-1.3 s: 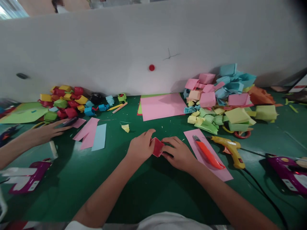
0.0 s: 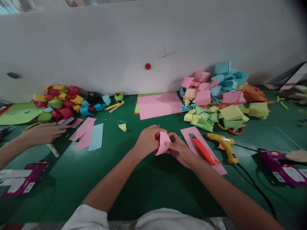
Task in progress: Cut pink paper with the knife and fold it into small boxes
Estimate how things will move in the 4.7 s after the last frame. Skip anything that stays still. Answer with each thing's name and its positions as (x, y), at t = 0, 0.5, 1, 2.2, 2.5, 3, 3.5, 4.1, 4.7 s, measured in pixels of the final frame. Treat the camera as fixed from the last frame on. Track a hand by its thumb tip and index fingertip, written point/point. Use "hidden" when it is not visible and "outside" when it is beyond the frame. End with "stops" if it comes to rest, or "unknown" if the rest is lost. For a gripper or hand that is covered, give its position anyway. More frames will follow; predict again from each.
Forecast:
left hand: (157, 139)/(166, 134) (159, 136)/(163, 135) (158, 139)/(167, 126) (156, 137)/(162, 130) (155, 139)/(157, 139) (157, 138)/(163, 135) (158, 139)/(166, 134) (158, 140)/(164, 132) (157, 141)/(167, 132)
right hand: (166, 142)/(168, 138) (167, 146)/(167, 139) (171, 144)/(171, 136) (171, 145)/(169, 137) (170, 145)/(169, 137) (168, 148)/(166, 139) stops

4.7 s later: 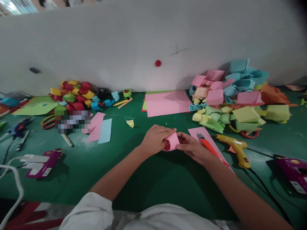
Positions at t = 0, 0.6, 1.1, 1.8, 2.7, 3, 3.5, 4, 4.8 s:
small pink paper box: (171, 142) (170, 142) (170, 135) stops
left hand: (164, 139)/(175, 130) (162, 138)/(174, 133) (163, 129)/(166, 130) (164, 137)/(163, 132) (168, 138)/(162, 127) (167, 137)/(163, 128) (166, 137)/(164, 127) (167, 140)/(164, 127) (171, 144)/(168, 126)
right hand: (176, 147)/(175, 138) (177, 145)/(174, 139) (183, 133)/(175, 134) (179, 141)/(176, 132) (177, 137)/(175, 131) (178, 136)/(176, 128) (178, 136)/(174, 127) (180, 137)/(181, 145) (174, 140)/(183, 151)

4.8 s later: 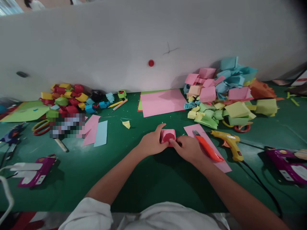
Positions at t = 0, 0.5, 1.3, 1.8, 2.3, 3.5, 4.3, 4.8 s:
small pink paper box: (168, 136) (168, 137) (167, 135) (166, 134) (163, 138) (161, 140) stops
left hand: (168, 143)/(164, 125) (165, 143)/(165, 132) (164, 143)/(162, 144) (160, 141)/(163, 144) (161, 146)/(162, 148) (165, 155)/(163, 147) (160, 151)/(163, 148) (163, 153)/(164, 145)
right hand: (171, 139)/(180, 150) (174, 141)/(175, 143) (174, 138)/(170, 140) (173, 138)/(171, 128) (171, 142)/(166, 136) stops

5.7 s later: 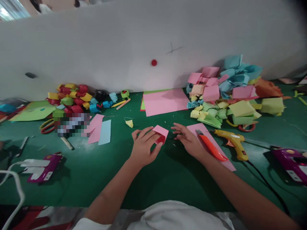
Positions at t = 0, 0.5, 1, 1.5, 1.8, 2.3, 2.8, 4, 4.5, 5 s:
small pink paper box: (160, 134) (161, 140) (164, 140) (143, 123) (104, 121) (101, 121) stops
large pink paper sheet: (166, 102) (166, 102) (166, 102) (166, 102) (166, 102) (166, 102) (166, 102) (159, 125) (155, 122) (151, 123)
peach paper strip: hidden hidden hidden hidden hidden hidden hidden hidden (160, 132) (165, 138)
left hand: (160, 142)/(161, 138) (159, 145)/(160, 139) (160, 145)/(161, 147) (143, 132)/(144, 129) (108, 125)/(107, 119) (104, 130)/(105, 121) (140, 125)/(142, 119) (159, 153)/(161, 148) (134, 137)/(126, 129) (136, 142)/(137, 138)
right hand: (177, 135)/(174, 124) (175, 138)/(172, 129) (175, 140)/(170, 132) (176, 139)/(171, 132) (176, 140)/(170, 133) (176, 139)/(171, 133) (177, 137)/(171, 132) (176, 141)/(168, 134) (183, 136)/(177, 131) (173, 159)/(169, 155)

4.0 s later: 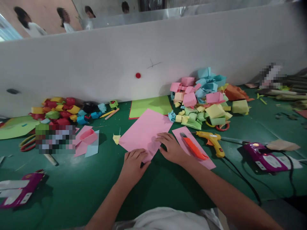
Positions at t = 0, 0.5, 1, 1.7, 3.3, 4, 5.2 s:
large pink paper sheet: (145, 133) (141, 130) (136, 132) (138, 140) (144, 153) (157, 151) (151, 154)
peach paper strip: hidden (146, 139) (152, 145) (189, 151) (75, 148) (79, 153) (79, 153)
left hand: (147, 160)/(149, 155) (121, 146)/(112, 139) (122, 151)/(123, 148) (143, 161)/(149, 159) (78, 155)/(73, 151) (160, 192)/(166, 167) (144, 169)/(151, 159)
right hand: (162, 147)/(155, 140) (167, 141)/(162, 137) (160, 164)/(156, 161) (201, 155)/(198, 151) (162, 158)/(158, 156) (171, 192)/(163, 177) (169, 155)/(166, 150)

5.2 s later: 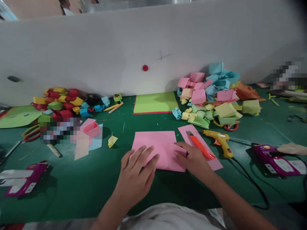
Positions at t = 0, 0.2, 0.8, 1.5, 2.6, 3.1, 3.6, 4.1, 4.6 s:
large pink paper sheet: (157, 150) (158, 149) (154, 144) stops
left hand: (151, 165)/(158, 155) (157, 166)/(162, 154) (156, 161)/(155, 147) (156, 161)/(156, 147) (154, 162)/(157, 152) (152, 159)/(157, 152) (152, 159)/(157, 152) (151, 158)/(153, 148) (151, 157)/(153, 148)
right hand: (176, 152)/(172, 146) (176, 147)/(172, 142) (162, 159)/(160, 145) (162, 156)/(159, 144) (163, 152)/(160, 140) stops

